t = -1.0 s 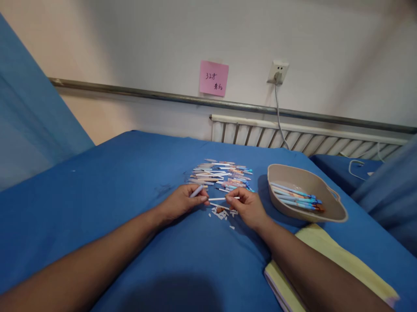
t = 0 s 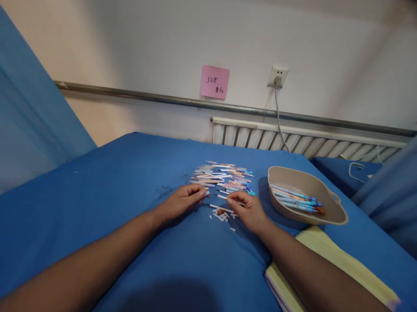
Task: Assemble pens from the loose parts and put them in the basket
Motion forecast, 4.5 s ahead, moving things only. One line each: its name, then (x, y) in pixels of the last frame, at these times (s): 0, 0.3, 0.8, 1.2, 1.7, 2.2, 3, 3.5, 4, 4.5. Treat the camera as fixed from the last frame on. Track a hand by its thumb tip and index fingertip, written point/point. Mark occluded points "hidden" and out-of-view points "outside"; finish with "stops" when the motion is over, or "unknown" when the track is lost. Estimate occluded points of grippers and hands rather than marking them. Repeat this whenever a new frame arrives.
lilac pen barrel: (201, 192) (203, 195) (202, 193) (203, 201) (202, 203) (201, 205) (199, 205) (200, 204) (209, 204) (210, 207)
white pen refill: (227, 199) (228, 200) (228, 200) (225, 203) (218, 197) (210, 190) (208, 188) (211, 189) (218, 198) (217, 204)
left hand: (208, 191)/(204, 201) (209, 196)/(209, 202) (208, 196)/(210, 197) (211, 203)/(213, 205) (226, 223)/(227, 227) (212, 194)/(214, 196) (209, 192)/(209, 194) (211, 194)/(211, 197) (216, 203)/(215, 202) (218, 207)/(217, 208)
right hand: (228, 201)/(227, 203) (228, 201)/(226, 205) (228, 201)/(226, 204) (227, 205)/(223, 209) (225, 216)/(214, 197) (242, 185)/(242, 184) (239, 195)/(236, 194) (237, 193)/(236, 193) (236, 192)/(235, 195) (234, 196)/(233, 196)

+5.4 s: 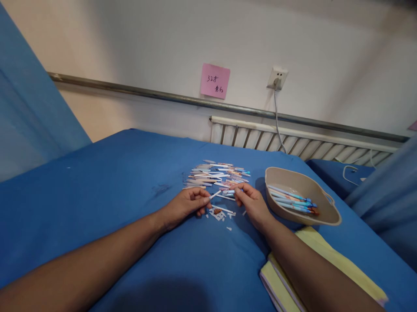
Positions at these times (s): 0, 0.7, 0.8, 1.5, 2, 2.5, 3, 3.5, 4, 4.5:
lilac pen barrel: (205, 201) (206, 207) (206, 206) (207, 203) (204, 200) (205, 203) (208, 191) (203, 185) (202, 200) (207, 194)
pale blue pen top section: (237, 191) (222, 203) (223, 202) (226, 202) (226, 200) (225, 201) (222, 186) (211, 176) (207, 177) (216, 184)
left hand: (212, 200)/(211, 200) (215, 208)/(213, 207) (215, 208)/(213, 206) (212, 197)/(206, 207) (212, 203)/(210, 196) (214, 208)/(216, 208) (208, 197)/(212, 196) (206, 190)/(208, 189) (209, 194)/(208, 191) (210, 198)/(210, 199)
right hand: (236, 189)/(232, 190) (224, 202)/(223, 201) (223, 204)/(221, 203) (222, 206)/(219, 203) (224, 203)/(222, 201) (223, 205)/(222, 199) (233, 197)/(232, 189) (231, 205)/(225, 200) (249, 207)/(246, 209) (232, 215)/(231, 214)

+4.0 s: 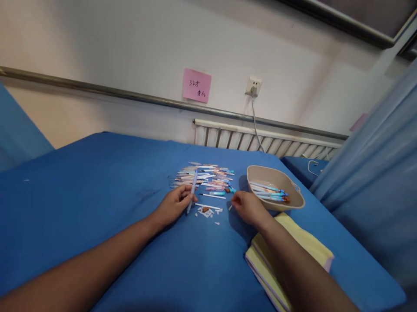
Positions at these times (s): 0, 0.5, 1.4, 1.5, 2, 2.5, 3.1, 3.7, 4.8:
lilac pen barrel: (191, 201) (195, 195) (195, 202) (195, 202) (196, 202) (195, 204) (200, 205) (199, 197) (200, 200)
pale blue pen top section: (195, 179) (203, 185) (210, 197) (210, 198) (211, 199) (210, 199) (212, 200) (207, 190) (209, 195)
brown pen topper: (205, 209) (205, 209) (205, 209) (205, 209) (205, 209) (205, 209) (205, 209) hidden (225, 186)
left hand: (197, 195)/(196, 192) (199, 198)/(199, 199) (199, 205)/(205, 203) (199, 205)/(205, 204) (198, 206)/(205, 205) (200, 207)/(207, 207) (203, 207)/(207, 208) (201, 202)/(202, 202) (201, 205)/(203, 206)
right hand: (234, 203)/(232, 205) (219, 212)/(218, 212) (225, 195)/(221, 194) (226, 194)/(221, 193) (224, 197)/(221, 198) (224, 196)/(224, 196) (221, 197)/(222, 193) (211, 214)/(204, 213) (229, 190)/(228, 185)

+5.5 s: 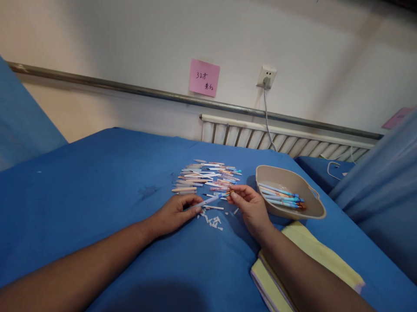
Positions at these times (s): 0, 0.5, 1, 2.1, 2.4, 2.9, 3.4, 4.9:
lilac pen barrel: (202, 204) (203, 204) (207, 206) (273, 180) (286, 175) (221, 181) (207, 199) (208, 201)
pale blue pen top section: (213, 198) (214, 200) (219, 200) (285, 178) (299, 173) (225, 162) (218, 191) (218, 196)
left hand: (203, 209)/(206, 209) (203, 209)/(207, 211) (205, 212)/(207, 214) (283, 183)/(282, 183) (284, 177)/(284, 177) (228, 184)/(222, 183) (210, 203)/(208, 203) (207, 204)/(212, 205)
right hand: (232, 194)/(233, 189) (229, 198)/(230, 192) (220, 207)/(224, 187) (215, 208)/(210, 201) (216, 207)/(212, 201) (268, 193)/(264, 194) (275, 179)/(274, 178) (225, 192)/(227, 187)

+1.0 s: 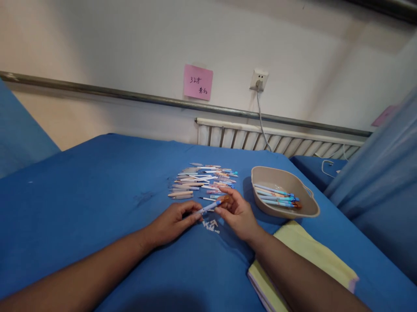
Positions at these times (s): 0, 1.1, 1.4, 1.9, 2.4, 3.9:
lilac pen barrel: (204, 210) (269, 181) (282, 176) (216, 185) (204, 203) (205, 205)
pale blue pen top section: (216, 204) (281, 178) (294, 173) (220, 165) (215, 194) (215, 200)
left hand: (202, 216)/(205, 218) (278, 184)/(278, 183) (280, 178)/(279, 177) (224, 187)/(218, 186) (206, 207)/(205, 207) (204, 208)/(209, 208)
right hand: (217, 211)/(220, 190) (212, 212)/(207, 205) (213, 211)/(209, 204) (263, 195)/(261, 196) (271, 180)/(270, 179) (221, 195)/(223, 190)

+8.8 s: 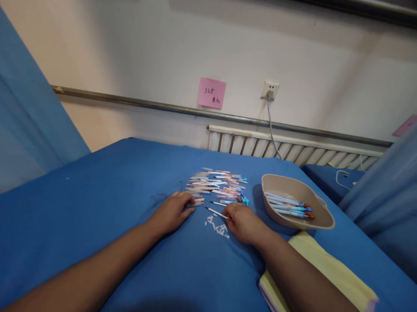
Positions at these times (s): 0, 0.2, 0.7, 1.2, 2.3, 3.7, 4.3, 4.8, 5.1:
white pen refill: (218, 213) (218, 213) (220, 212) (222, 209) (224, 208) stops
gray pen barrel: (195, 205) (195, 205) (196, 208) (195, 208) (198, 210) stops
left hand: (193, 209)/(194, 207) (194, 209)/(197, 206) (195, 214)/(198, 212) (196, 209)/(194, 209) (198, 212)/(198, 213) (197, 213)/(199, 213) (195, 202)/(200, 190) (192, 200)/(198, 191) (192, 203)/(198, 199)
right hand: (229, 220)/(224, 218) (229, 217)/(225, 217) (228, 213)/(227, 216) (229, 207)/(230, 212) (230, 206)/(231, 211) (228, 206)/(229, 211) (233, 195)/(233, 203) stops

